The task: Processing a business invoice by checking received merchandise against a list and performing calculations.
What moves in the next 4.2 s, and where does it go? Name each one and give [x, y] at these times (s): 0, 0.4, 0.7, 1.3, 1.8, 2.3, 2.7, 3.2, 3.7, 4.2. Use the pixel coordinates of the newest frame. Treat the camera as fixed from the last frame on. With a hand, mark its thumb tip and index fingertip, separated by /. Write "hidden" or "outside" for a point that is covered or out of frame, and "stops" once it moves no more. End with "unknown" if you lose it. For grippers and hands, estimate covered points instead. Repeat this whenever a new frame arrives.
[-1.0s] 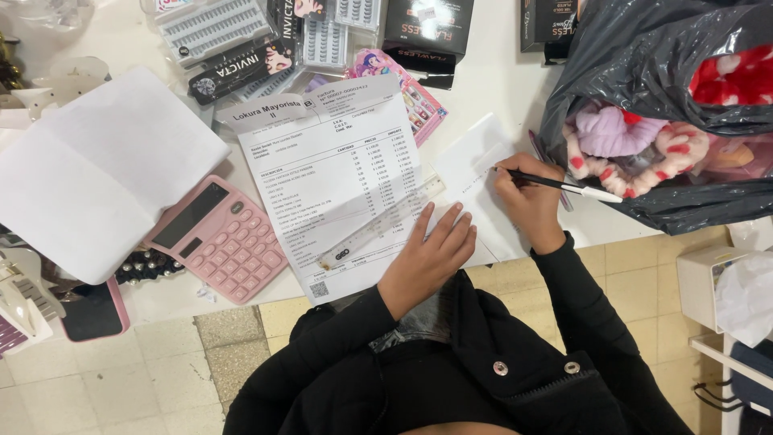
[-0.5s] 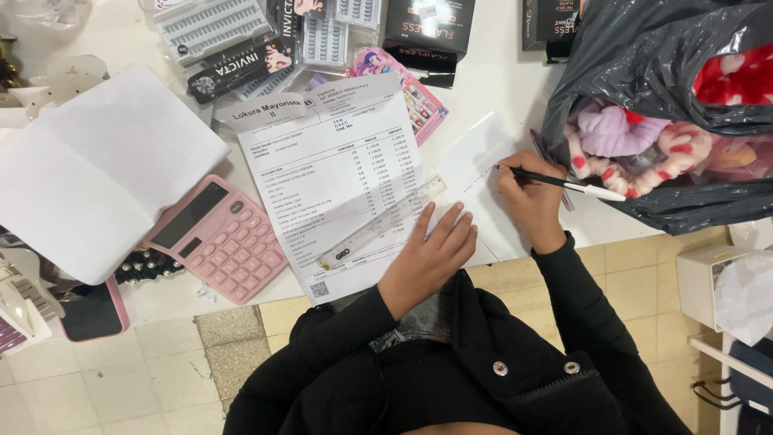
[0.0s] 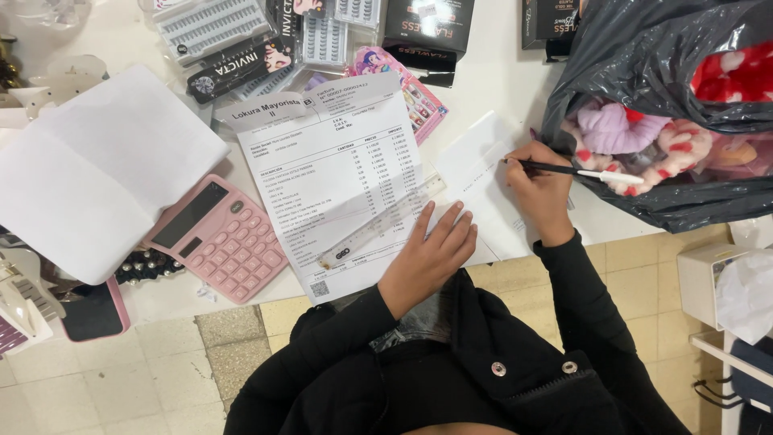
black pen with white cap: [572, 172] [570, 172] [569, 171] [571, 172] [571, 172] [571, 173] [572, 172] [576, 172] [534, 130] [551, 119]
left hand: [458, 253]/[470, 226] [457, 253]/[470, 226] [458, 253]/[469, 226] [458, 253]/[471, 227] [458, 254]/[470, 227] [458, 254]/[470, 227] [459, 253]/[470, 227] [457, 261]/[470, 227] [479, 202]/[453, 153] [487, 176]/[476, 150]
right hand: [512, 164]/[508, 164] [509, 162]/[507, 162] [510, 162]/[507, 163] [513, 161]/[508, 162] [514, 159]/[510, 161] [514, 159]/[512, 160] [515, 158]/[512, 161] [517, 156]/[516, 158] [521, 171]/[542, 157] [524, 201]/[542, 189]

